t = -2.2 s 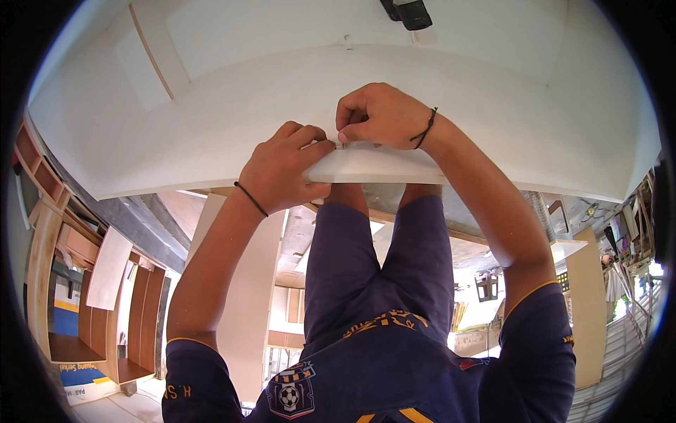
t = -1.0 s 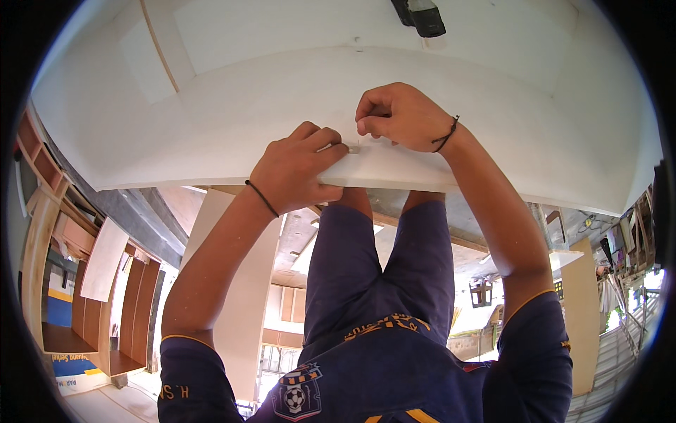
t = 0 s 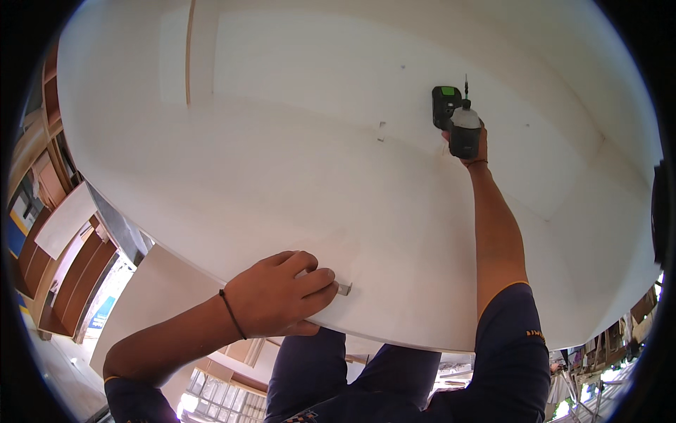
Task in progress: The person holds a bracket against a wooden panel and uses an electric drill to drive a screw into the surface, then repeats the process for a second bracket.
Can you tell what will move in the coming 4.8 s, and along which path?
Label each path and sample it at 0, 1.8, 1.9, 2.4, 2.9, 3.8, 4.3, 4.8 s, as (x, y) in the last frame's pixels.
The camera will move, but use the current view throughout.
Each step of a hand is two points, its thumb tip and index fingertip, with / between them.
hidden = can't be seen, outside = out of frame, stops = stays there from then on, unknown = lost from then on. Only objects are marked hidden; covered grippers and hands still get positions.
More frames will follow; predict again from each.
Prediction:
black and green cordless drill: (458, 124) (526, 247) (543, 238) (552, 268) (497, 245) (473, 243) (458, 244) (451, 245)
small metal bracket: (344, 289) (346, 259) (347, 259) (341, 256) (346, 259) stops
small silver screw: (466, 77) (374, 189) (420, 130) (377, 125) (319, 121) (262, 135) (244, 155) (245, 162)
left hand: (306, 326)/(332, 292) (312, 283)/(331, 260) (315, 283)/(332, 260) (309, 280)/(326, 257) (315, 282)/(332, 260) unknown
right hand: (443, 135)/(463, 109) (500, 265)/(494, 226) (523, 249)/(518, 210) (522, 264)/(539, 218) (453, 275)/(464, 243) (418, 286)/(435, 257) (410, 289)/(429, 257) (406, 285)/(432, 246)

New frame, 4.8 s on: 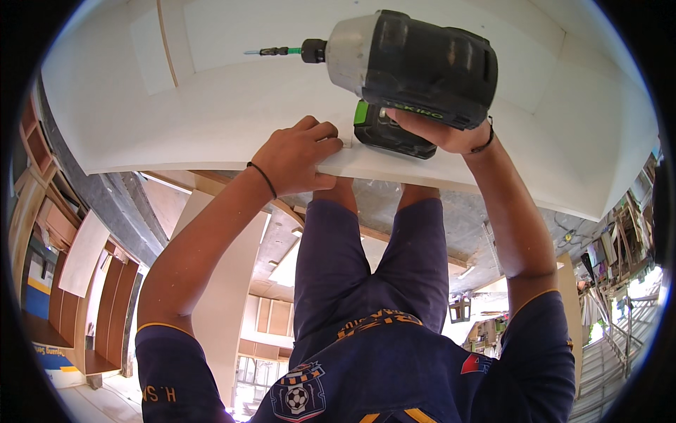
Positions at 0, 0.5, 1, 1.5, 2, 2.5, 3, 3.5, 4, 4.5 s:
black and green cordless drill: (410, 77) (410, 74) (406, 72) (456, 69) (477, 67) (397, 63) (380, 75) (378, 76) stops
small silver screw: (251, 52) (254, 50) (250, 46) (300, 12) (360, 81) (343, 130) (343, 141) stops
right hand: (389, 118)/(390, 70) (390, 120)/(394, 67) (388, 121)/(389, 74) (429, 98)/(432, 66) (477, 90)/(455, 59) (422, 86)/(405, 77) (410, 97)/(399, 90) (407, 98)/(396, 90) (408, 97)/(397, 90) (406, 95)/(392, 95)

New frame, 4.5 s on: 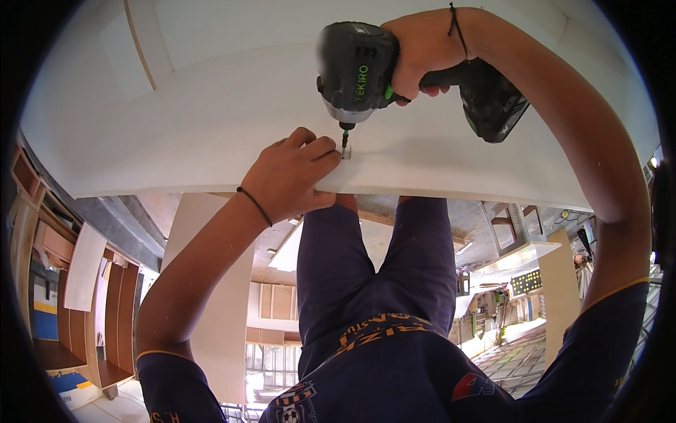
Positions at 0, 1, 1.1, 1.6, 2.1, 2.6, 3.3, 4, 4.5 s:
black and green cordless drill: (378, 74) (372, 72) (371, 72) (371, 74) (370, 76) (370, 79) (369, 82) (369, 84) (382, 50)
left hand: (323, 190)/(333, 160) (325, 191)/(333, 161) (325, 191)/(334, 161) (326, 191)/(333, 160) (325, 192)/(333, 161) (324, 193)/(332, 161) (323, 192)/(332, 161) (323, 191)/(331, 161) (338, 162)/(334, 146)
right hand: (416, 102)/(398, 99) (408, 93)/(393, 95) (407, 95)/(393, 95) (411, 94)/(394, 96) (406, 98)/(391, 99) (406, 101)/(389, 102) (405, 104)/(391, 104) (404, 105)/(388, 104) (420, 79)/(411, 72)

